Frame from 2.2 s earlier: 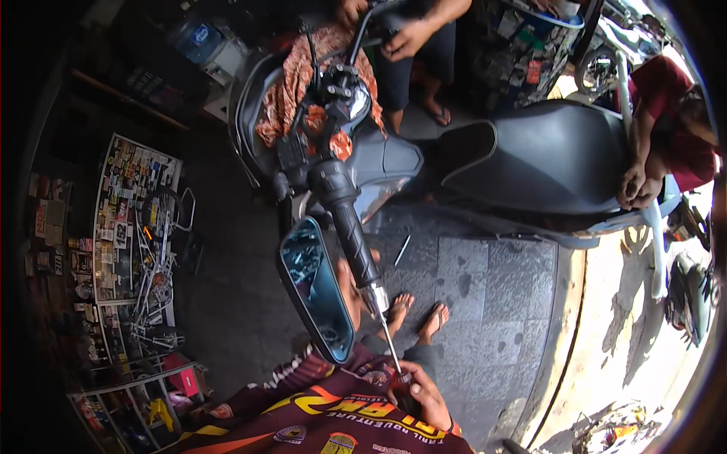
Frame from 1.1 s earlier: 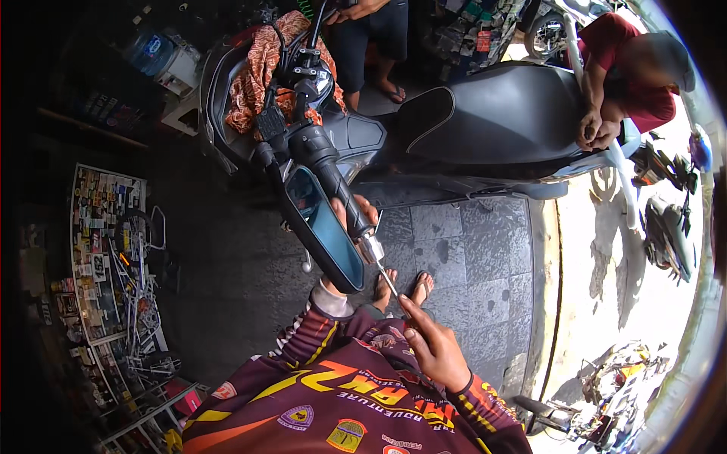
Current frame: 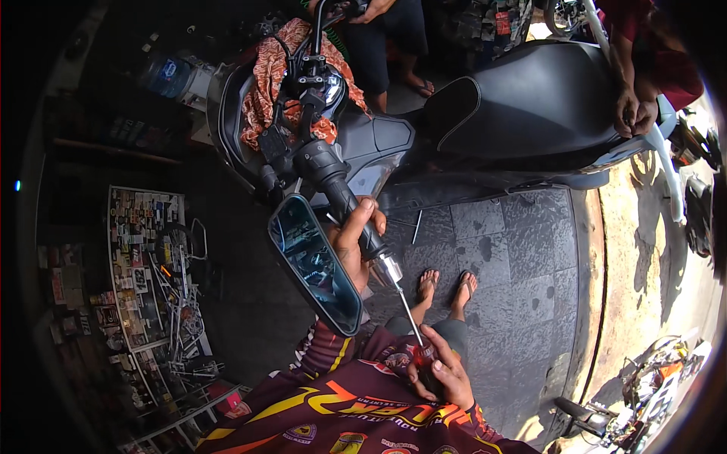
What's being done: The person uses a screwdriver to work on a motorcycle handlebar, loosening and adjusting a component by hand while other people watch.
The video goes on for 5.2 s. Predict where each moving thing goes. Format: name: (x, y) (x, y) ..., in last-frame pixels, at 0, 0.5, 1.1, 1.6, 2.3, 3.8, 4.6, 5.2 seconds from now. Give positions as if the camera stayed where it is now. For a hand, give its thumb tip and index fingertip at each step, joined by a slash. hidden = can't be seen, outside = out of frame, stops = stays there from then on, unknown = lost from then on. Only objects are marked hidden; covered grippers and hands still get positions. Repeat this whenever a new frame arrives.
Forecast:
red-handled screwdriver: (417, 337) (425, 333) (423, 334) (425, 307) (433, 334) (415, 325) (425, 321) (427, 323)
L-shaped metal hex key: (336, 222) (339, 230) (342, 229) hidden hidden hidden (402, 319) (395, 296)
left hand: (358, 201)/(370, 205) (368, 212)/(369, 212) (371, 212)/(372, 212) (373, 214)/(381, 211) (416, 300)/(428, 315) (366, 242)/(389, 251) (402, 273)/(422, 277) (407, 278)/(417, 303)
right hand: (435, 365)/(423, 330) (431, 363)/(430, 329) (437, 351)/(419, 319) (433, 351)/(432, 311) (464, 373)/(450, 333) (431, 350)/(421, 322) (423, 343)/(440, 304) (447, 359)/(437, 324)

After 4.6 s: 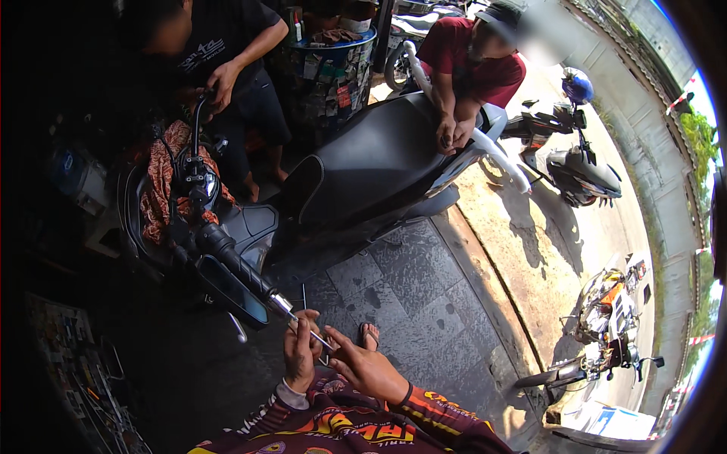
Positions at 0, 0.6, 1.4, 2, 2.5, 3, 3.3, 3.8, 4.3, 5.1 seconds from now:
red-handled screwdriver: (327, 345) (332, 350) (340, 354) (341, 355) (340, 353) (335, 354) stops
L-shaped metal hex key: (309, 350) (296, 333) (299, 335) (301, 337) (297, 336) (292, 334) stops
left hand: (294, 312)/(311, 313) (299, 316)/(316, 334) (302, 318)/(320, 331) (305, 322)/(322, 338) (302, 318)/(317, 336) (294, 316)/(311, 329) (294, 316)/(311, 328) (291, 314)/(308, 328) (289, 314)/(308, 329) (288, 314)/(308, 321)
right hand: (336, 364)/(332, 328) (362, 370)/(341, 350) (376, 376)/(356, 356) (375, 381)/(369, 352) (381, 368)/(364, 363) (366, 382)/(364, 356) (361, 379)/(349, 361) (366, 375)/(353, 354) (352, 387)/(351, 354) (346, 385)/(345, 350)

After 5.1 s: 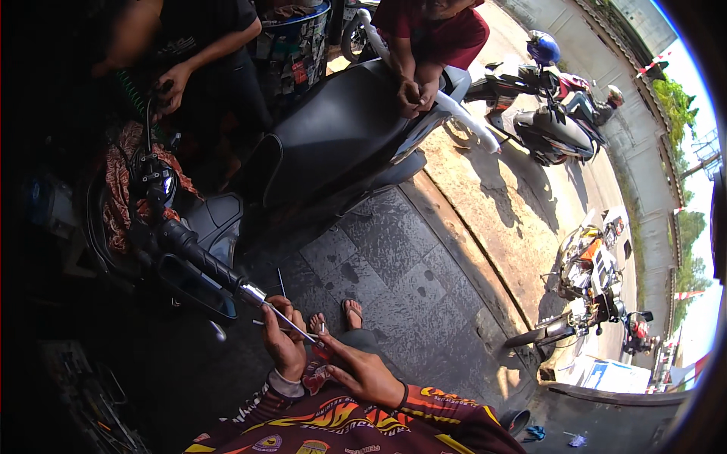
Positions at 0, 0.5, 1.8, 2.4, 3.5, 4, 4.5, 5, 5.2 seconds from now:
red-handled screwdriver: (310, 339) (308, 331) (330, 339) (332, 341) (313, 342) (286, 375) (284, 364) (312, 343) (295, 369)
L-shaped metal hex key: (265, 323) (268, 324) hidden hidden hidden (238, 351) (236, 367) (235, 382) (195, 379)
chrome bar-end weight: (252, 295) (252, 295) (252, 295) (252, 295) (252, 295) (211, 336) (202, 335) (178, 338) (140, 343)
scooter handlebar with black grip and mirror: (176, 237) (176, 237) (176, 237) (176, 237) (172, 239) (148, 251) (144, 252) (132, 256) (113, 254)
left hand: (261, 304)/(283, 309) (265, 304)/(291, 304) (272, 308)/(289, 311) (267, 317)/(289, 312) (210, 284)/(236, 285) (213, 349)/(229, 324) (201, 343)/(231, 339) (181, 344)/(211, 339) (135, 346)/(172, 349)
right hand: (333, 371)/(326, 334) (331, 360)/(317, 328) (352, 360)/(342, 329) (346, 363)/(335, 334) (347, 369)/(318, 342) (294, 392)/(274, 356) (295, 380)/(276, 352) (325, 363)/(312, 341) (316, 383)/(301, 362)

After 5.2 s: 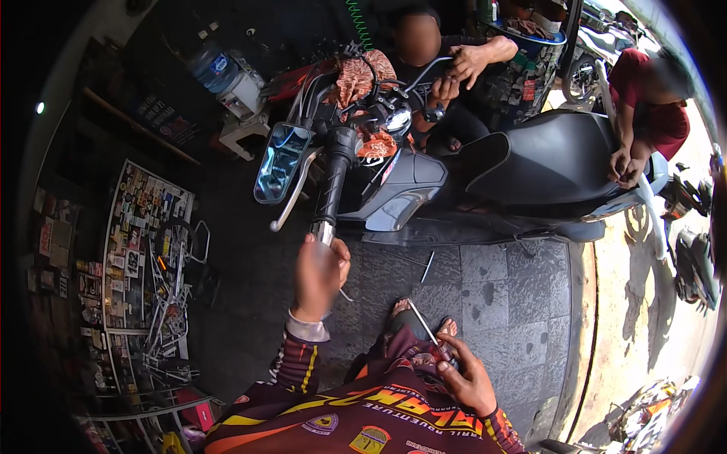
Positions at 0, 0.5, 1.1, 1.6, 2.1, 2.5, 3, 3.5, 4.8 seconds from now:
red-handled screwdriver: (435, 342) (386, 292) (292, 298) (280, 298) (275, 299) (253, 302) (267, 319) (263, 309) (278, 311)
L-shaped metal hex key: (344, 295) (311, 286) (273, 275) (269, 266) (264, 273) (254, 272) (259, 273) (268, 257) (277, 265)
chrome bar-end weight: (324, 233) (271, 202) (271, 201) (271, 201) (271, 201) (271, 201) (271, 201) (274, 204) (272, 224)
scooter handlebar with black grip and mirror: (343, 144) (318, 126) stops
left hand: (303, 232)/(341, 257) (276, 205)/(287, 188) (281, 221)/(305, 234) (285, 227)/(307, 244) (285, 243)/(308, 270) (290, 240)/(288, 262) (291, 243)/(307, 273) (292, 211)/(322, 250) (311, 230)/(314, 247)
right hand: (443, 363)/(444, 338) (374, 317)/(390, 299) (281, 329)/(293, 312) (261, 323)/(291, 310) (253, 329)/(264, 298) (202, 353)/(252, 347) (229, 331)/(247, 350) (212, 325)/(258, 358) (232, 328)/(257, 351)

